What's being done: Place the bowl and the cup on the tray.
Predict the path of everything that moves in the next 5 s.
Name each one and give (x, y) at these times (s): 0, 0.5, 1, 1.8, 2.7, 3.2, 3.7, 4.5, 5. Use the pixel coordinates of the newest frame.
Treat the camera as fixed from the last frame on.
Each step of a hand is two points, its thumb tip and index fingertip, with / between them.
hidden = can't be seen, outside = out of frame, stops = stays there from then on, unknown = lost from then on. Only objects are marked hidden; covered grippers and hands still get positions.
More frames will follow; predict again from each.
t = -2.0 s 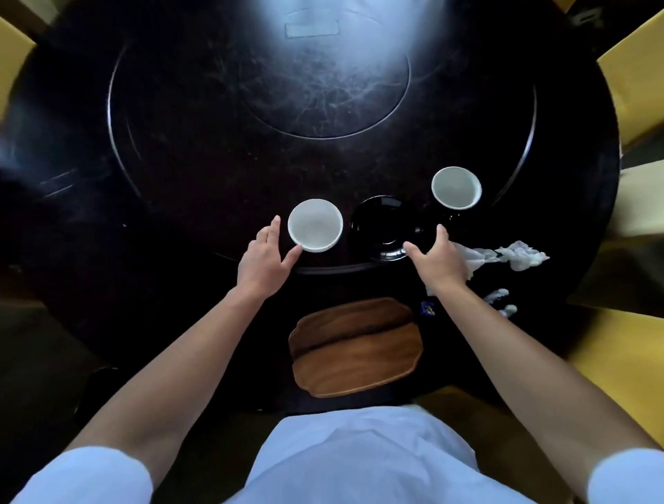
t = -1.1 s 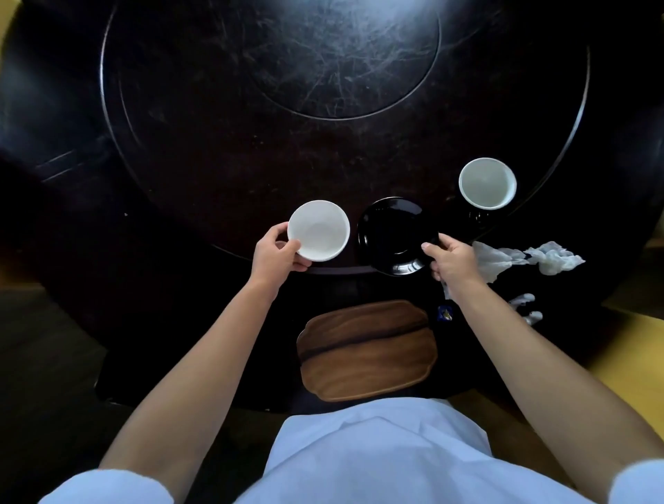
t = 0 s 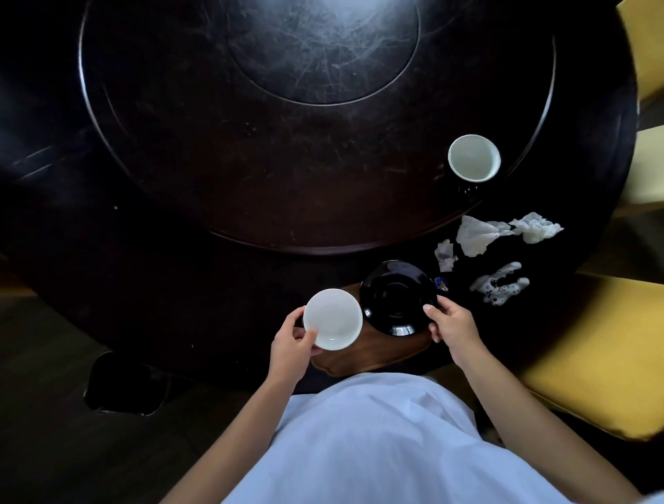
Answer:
black cup with white interior: (473, 162) (473, 162) (473, 162) (473, 162) (473, 160) (440, 219) (414, 282) (416, 293) (413, 292)
left hand: (313, 329)/(306, 308) (303, 322)/(300, 305) (303, 319)/(300, 303) (334, 224)/(327, 202) (360, 205)/(351, 178) stops
right hand: (426, 308)/(423, 298) (430, 302)/(434, 304) (430, 305)/(438, 307) (480, 206)/(484, 206) (473, 187)/(461, 196) (450, 250)/(436, 262) (431, 313)/(422, 324) (430, 323)/(422, 329) (423, 321)/(418, 326)

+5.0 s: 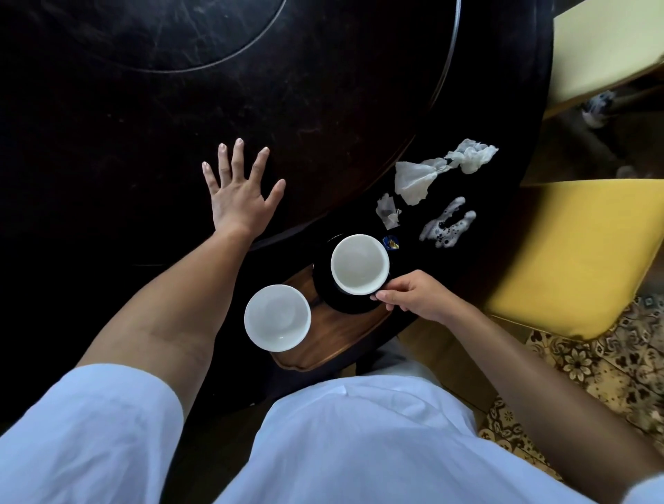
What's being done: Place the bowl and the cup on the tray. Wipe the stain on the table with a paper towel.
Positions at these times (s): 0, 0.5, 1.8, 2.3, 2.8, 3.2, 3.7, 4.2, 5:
large white paper towel: (416, 180) (416, 180) (427, 176) (427, 183) (391, 183) (372, 204) (356, 216) (356, 225) (357, 230)
crumpled white tissue: (471, 156) (471, 156) (465, 164) (475, 160) (445, 188) (400, 192) (394, 200) (389, 207) (392, 237)
left hand: (281, 181)/(261, 151) (284, 181)/(260, 145) (402, 200)/(403, 182) (414, 200)/(408, 194) (372, 197)/(371, 162) (351, 218)/(355, 190) (341, 227)/(338, 204) (342, 237)/(338, 214) (340, 244)/(338, 220)
right hand: (378, 292)/(374, 297) (405, 281)/(407, 265) (479, 172)/(473, 160) (485, 165)/(486, 160) (450, 189)/(443, 175) (410, 203)/(399, 187) (396, 221)/(391, 202) (396, 208)/(390, 201) (397, 247)/(388, 231)

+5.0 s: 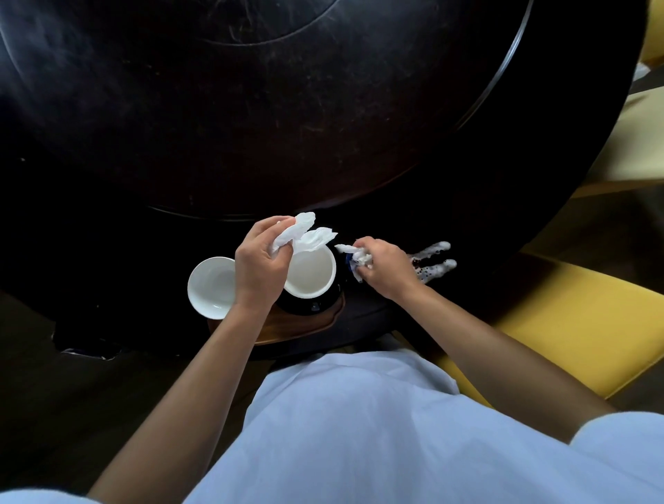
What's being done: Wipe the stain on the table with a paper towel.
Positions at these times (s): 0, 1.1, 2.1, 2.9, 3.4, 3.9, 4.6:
large white paper towel: (301, 233) (296, 241) (230, 301) (199, 344) (222, 335) (234, 326) (204, 346)
crumpled white tissue: (358, 256) (354, 259) (345, 277) (280, 316) (279, 305) (287, 306) (270, 311)
small blue wrapper: (352, 262) (354, 264) (323, 269) (259, 319) (247, 314) (259, 308) (250, 307)
left hand: (286, 241)/(291, 218) (279, 246)/(284, 225) (218, 299)/(213, 278) (187, 347)/(185, 331) (214, 344)/(215, 323) (222, 337)/(221, 319) (199, 354)/(199, 335)
right hand: (359, 267)/(356, 249) (357, 264)/(356, 252) (323, 282)/(318, 272) (256, 327)/(259, 320) (261, 326)/(266, 313) (272, 325)/(276, 313) (249, 341)/(255, 316)

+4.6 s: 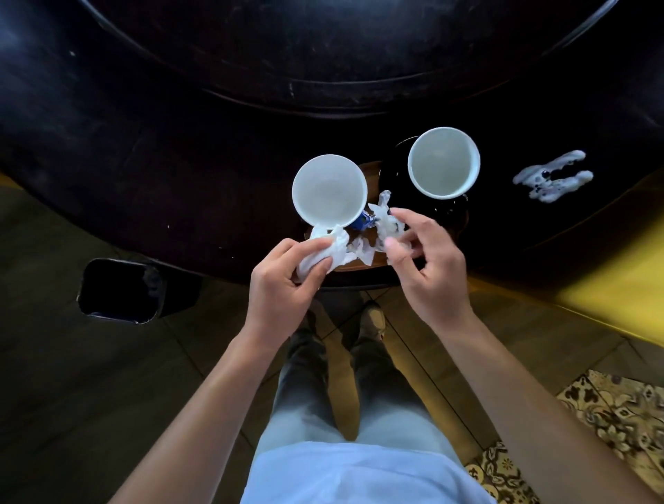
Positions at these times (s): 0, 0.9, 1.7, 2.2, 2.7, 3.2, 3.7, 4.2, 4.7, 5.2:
large white paper towel: (329, 250) (397, 205) (545, 132) (641, 178) (608, 162) (584, 174) (548, 183) (589, 136) (539, 164) (598, 123)
left hand: (325, 259)/(322, 237) (390, 205)/(381, 187) (528, 143)/(529, 135) (512, 42)/(509, 9) (509, 44)/(496, 8) (501, 47)/(489, 11) (491, 51)/(481, 13) (494, 50)/(483, 13) (498, 47)/(487, 10) (498, 47)/(487, 10)
right hand: (392, 239)/(395, 212) (413, 195)/(415, 182) (555, 134)/(550, 124) (644, 180)/(657, 167) (614, 179)/(618, 171) (587, 184)/(599, 173) (557, 191)/(562, 195) (617, 128)/(621, 125) (551, 176)/(556, 166) (606, 130)/(612, 122)

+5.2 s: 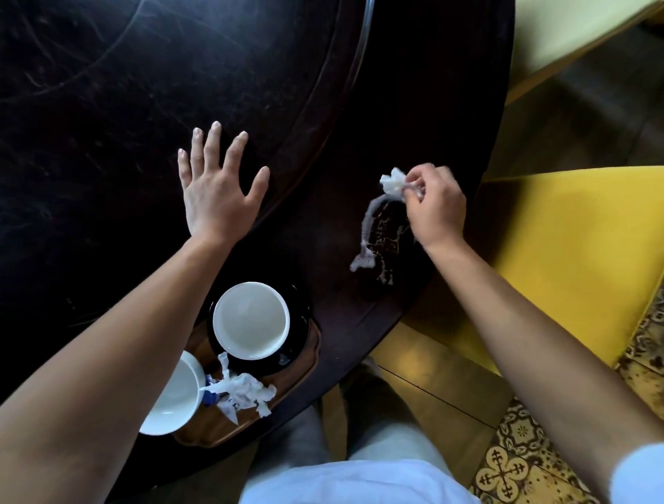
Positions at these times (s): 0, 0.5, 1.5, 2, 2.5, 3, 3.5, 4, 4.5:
large white paper towel: (398, 185) (360, 257) (366, 258) (375, 220) (389, 183) (391, 195) (366, 235) (358, 239) (365, 175)
right hand: (408, 189)/(410, 179) (377, 261)/(374, 253) (381, 265)/(381, 257) (387, 229)/(388, 226) (401, 186)/(397, 179) (403, 196)/(399, 188) (376, 235)/(373, 231) (372, 239)/(371, 237) (375, 174)/(373, 171)

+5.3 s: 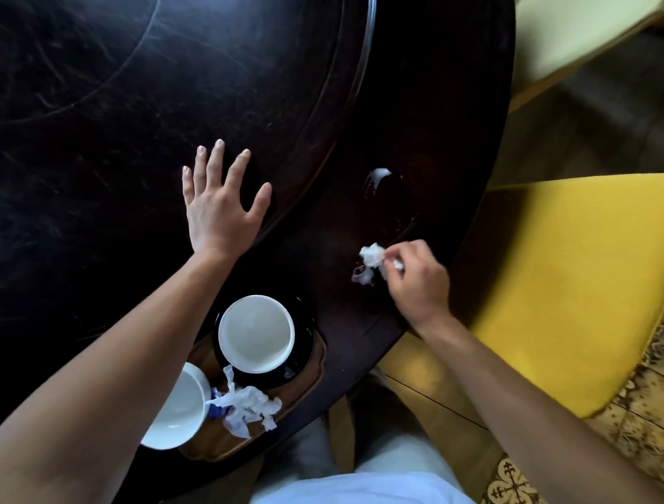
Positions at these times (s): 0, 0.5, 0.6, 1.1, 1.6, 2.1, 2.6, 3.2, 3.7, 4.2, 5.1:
large white paper towel: (376, 258) (346, 284) (354, 264) (406, 200) (417, 192) (366, 255) (371, 230) (352, 262) (380, 155) (367, 239) (371, 226)
right hand: (386, 262)/(388, 258) (362, 288)/(359, 285) (370, 269)/(369, 264) (419, 209)/(416, 200) (428, 192)/(428, 184) (385, 261)/(380, 252) (389, 237)/(385, 230) (369, 264)/(368, 258) (392, 154)/(387, 147) (382, 243)/(382, 238) (381, 232)/(382, 228)

